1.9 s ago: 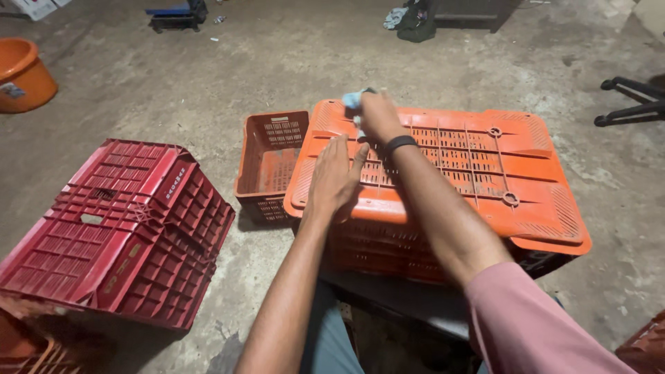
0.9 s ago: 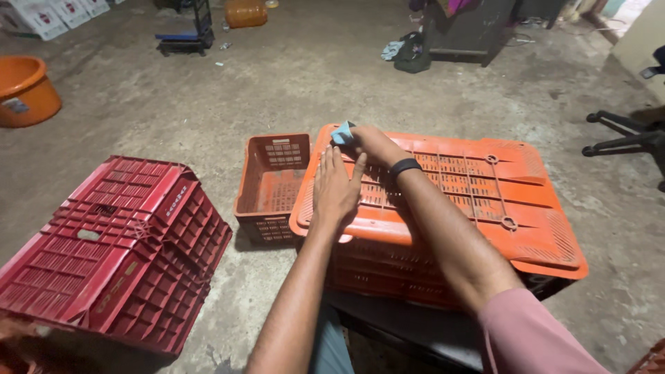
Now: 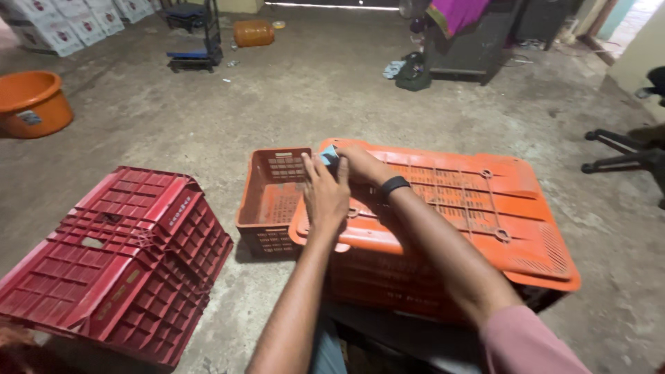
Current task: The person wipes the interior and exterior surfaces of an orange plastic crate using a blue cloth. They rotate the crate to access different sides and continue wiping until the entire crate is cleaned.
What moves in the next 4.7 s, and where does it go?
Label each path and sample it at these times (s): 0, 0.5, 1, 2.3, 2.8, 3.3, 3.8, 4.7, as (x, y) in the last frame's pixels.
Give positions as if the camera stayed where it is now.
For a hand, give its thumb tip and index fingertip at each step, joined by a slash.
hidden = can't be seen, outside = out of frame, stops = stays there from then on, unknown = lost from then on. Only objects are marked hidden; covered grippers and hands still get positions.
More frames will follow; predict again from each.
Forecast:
large orange plastic crate: (431, 220) (446, 225) (439, 227) (433, 230) (439, 231) (434, 226) (422, 222) (431, 218)
blue cloth: (329, 157) (450, 211) (312, 201) (460, 240) (471, 246) (543, 244) (534, 251) (564, 245)
left hand: (344, 162)/(313, 154) (314, 166)/(326, 161) (275, 178)/(293, 161) (274, 176)/(291, 172) (355, 190)/(348, 184) (357, 192)/(348, 186) (451, 216)/(448, 195) (478, 220)/(465, 207)
right hand: (333, 164)/(330, 167) (440, 229)/(437, 214) (309, 232)/(298, 212) (461, 267)/(441, 241) (476, 280)/(463, 243) (540, 262)/(538, 243) (540, 275)/(525, 251) (576, 257)/(562, 250)

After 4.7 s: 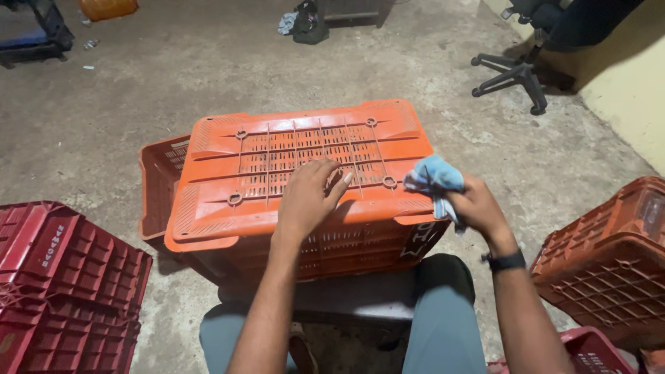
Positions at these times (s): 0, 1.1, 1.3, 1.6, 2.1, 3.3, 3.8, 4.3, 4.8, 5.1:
large orange plastic crate: (306, 187) (314, 187) (318, 187) (319, 187) (310, 189) (315, 195) (320, 192) (321, 191) (322, 195) (316, 193)
blue cloth: (434, 179) (447, 153) (429, 118) (419, 105) (458, 197) (328, 194) (314, 177) (294, 158) (256, 185) (353, 157)
left hand: (348, 178)/(338, 167) (357, 185)/(343, 182) (356, 187)/(345, 183) (353, 184)/(345, 181) (351, 182)/(340, 182) (218, 179)/(218, 165) (220, 179)/(216, 168) (223, 177)/(219, 168) (205, 177)/(201, 163) (212, 176)/(207, 164)
right hand: (444, 187)/(434, 183) (442, 159)/(446, 150) (427, 122)/(435, 121) (424, 110)/(430, 110) (460, 198)/(457, 183) (317, 209)/(313, 197) (323, 201)/(307, 187) (292, 171)/(291, 169) (257, 209)/(249, 203) (350, 178)/(342, 165)

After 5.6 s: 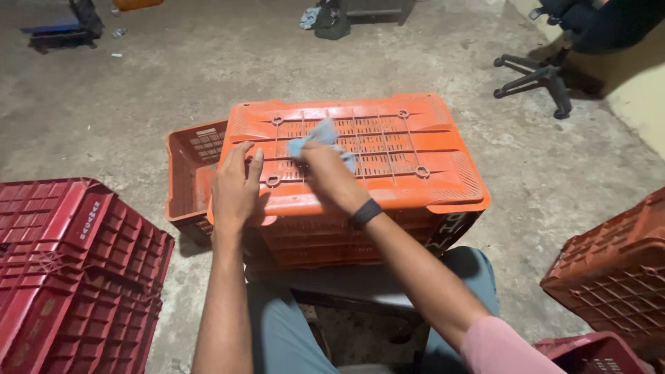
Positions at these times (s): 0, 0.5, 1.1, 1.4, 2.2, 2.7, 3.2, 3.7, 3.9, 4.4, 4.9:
large orange plastic crate: (348, 177) (352, 177) (351, 180) (353, 186) (350, 160) (343, 183) stops
blue cloth: (318, 141) (241, 128) (420, 98) (498, 197) (521, 184) (509, 143) (464, 155) (427, 101) (431, 112) (449, 142) (439, 109)
left hand: (259, 154)/(249, 144) (245, 150)/(226, 135) (247, 151)/(231, 137) (199, 173)/(201, 155) (169, 162)/(208, 153) (169, 160)/(202, 161) (404, 137)/(389, 122) (413, 159)/(404, 148) (404, 153)/(402, 144) (403, 162)/(403, 147) (400, 159)/(403, 146)
right hand: (300, 168)/(298, 166) (247, 155)/(239, 150) (429, 112)/(428, 109) (498, 188)/(486, 181) (517, 160)/(503, 165) (514, 135)/(509, 130) (461, 178)/(457, 165) (435, 119)/(430, 109) (443, 132)/(435, 120) (468, 159)/(456, 151) (447, 128)/(459, 127)

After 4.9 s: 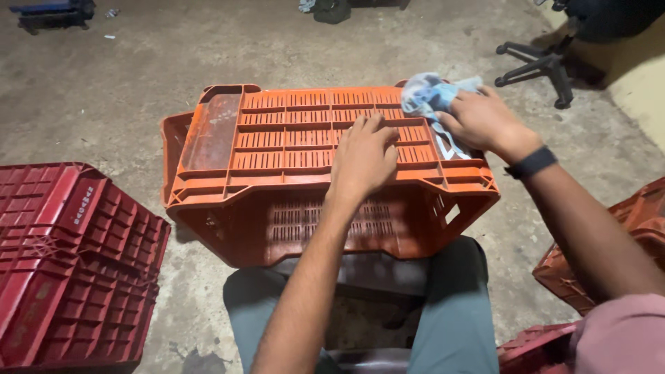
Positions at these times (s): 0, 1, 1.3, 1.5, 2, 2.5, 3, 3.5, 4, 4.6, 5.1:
large orange plastic crate: (330, 171) (317, 174) (332, 170) (332, 170) (325, 169) (340, 168) (335, 172) (334, 172) (330, 167) (340, 168) (343, 167)
blue cloth: (432, 98) (447, 164) (452, 165) (384, 168) (407, 164) (310, 167) (410, 161) (249, 170) (339, 157) (243, 168) (253, 173)
left hand: (390, 147)/(394, 134) (380, 143)/(380, 121) (234, 126)/(230, 112) (231, 138)/(213, 133) (218, 137)/(203, 126) (211, 133)/(185, 119) (235, 155)/(232, 134) (214, 139)/(219, 130) (217, 140)/(216, 130) (209, 137)/(209, 133) (153, 133)/(183, 110)
right hand: (440, 117)/(453, 116) (447, 200)/(442, 177) (441, 196)/(447, 174) (369, 199)/(375, 180) (404, 200)/(397, 170) (298, 202)/(299, 176) (397, 192)/(401, 170) (259, 208)/(241, 181) (350, 184)/(344, 165) (262, 201)/(245, 173) (272, 203)/(248, 175)

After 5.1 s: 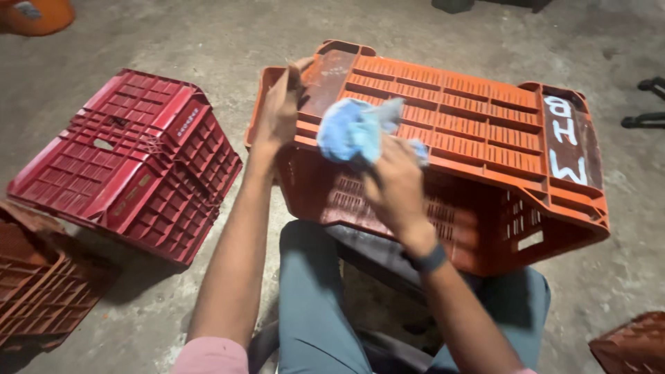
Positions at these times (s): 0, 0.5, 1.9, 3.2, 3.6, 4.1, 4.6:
blue cloth: (357, 131) (310, 103) (327, 62) (313, 84) (322, 101) (318, 99) (473, 141)
left hand: (288, 68)/(310, 58) (288, 68)/(300, 59) (306, 76)/(308, 66) (314, 79)/(289, 60) (312, 76)/(287, 60) (302, 74)/(287, 62) (308, 82)/(308, 82)
right hand: (363, 165)/(354, 131) (318, 131)/(309, 115) (320, 73)/(339, 74) (328, 99)/(337, 95) (335, 105)/(336, 97) (331, 118)/(326, 109) (485, 165)/(482, 143)

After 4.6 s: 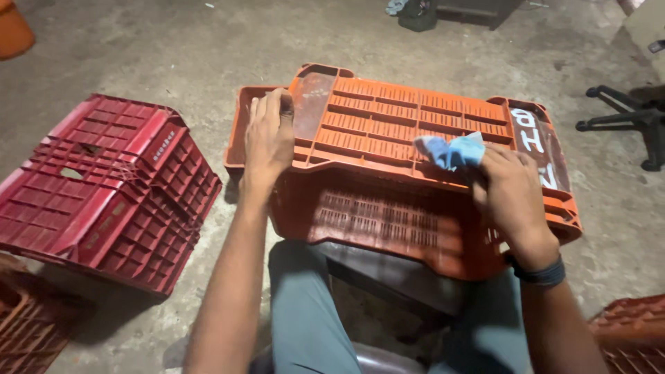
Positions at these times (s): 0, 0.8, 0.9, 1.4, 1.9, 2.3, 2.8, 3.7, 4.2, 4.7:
large orange plastic crate: (418, 168) (408, 171) (406, 173) (412, 177) (409, 174) (408, 175) (409, 176) (406, 171) stops
blue cloth: (452, 152) (465, 161) (496, 161) (403, 138) (386, 111) (402, 137) (493, 151) (447, 138) (438, 127) (361, 116)
left hand: (290, 102)/(289, 101) (390, 127)/(380, 116) (399, 132)/(379, 112) (356, 108)/(359, 91) (334, 92)/(329, 74) (355, 113)/(353, 93) (357, 108)/(347, 88) (369, 131)/(368, 107) (371, 125)/(366, 103) (357, 105)/(344, 83)
right hand: (465, 174)/(460, 154) (488, 186)/(477, 167) (510, 182)/(500, 162) (401, 162)/(395, 143) (335, 134)/(325, 127) (419, 157)/(409, 147) (497, 172)/(497, 158) (453, 168)/(453, 151) (439, 139)/(426, 125) (365, 145)/(361, 133)

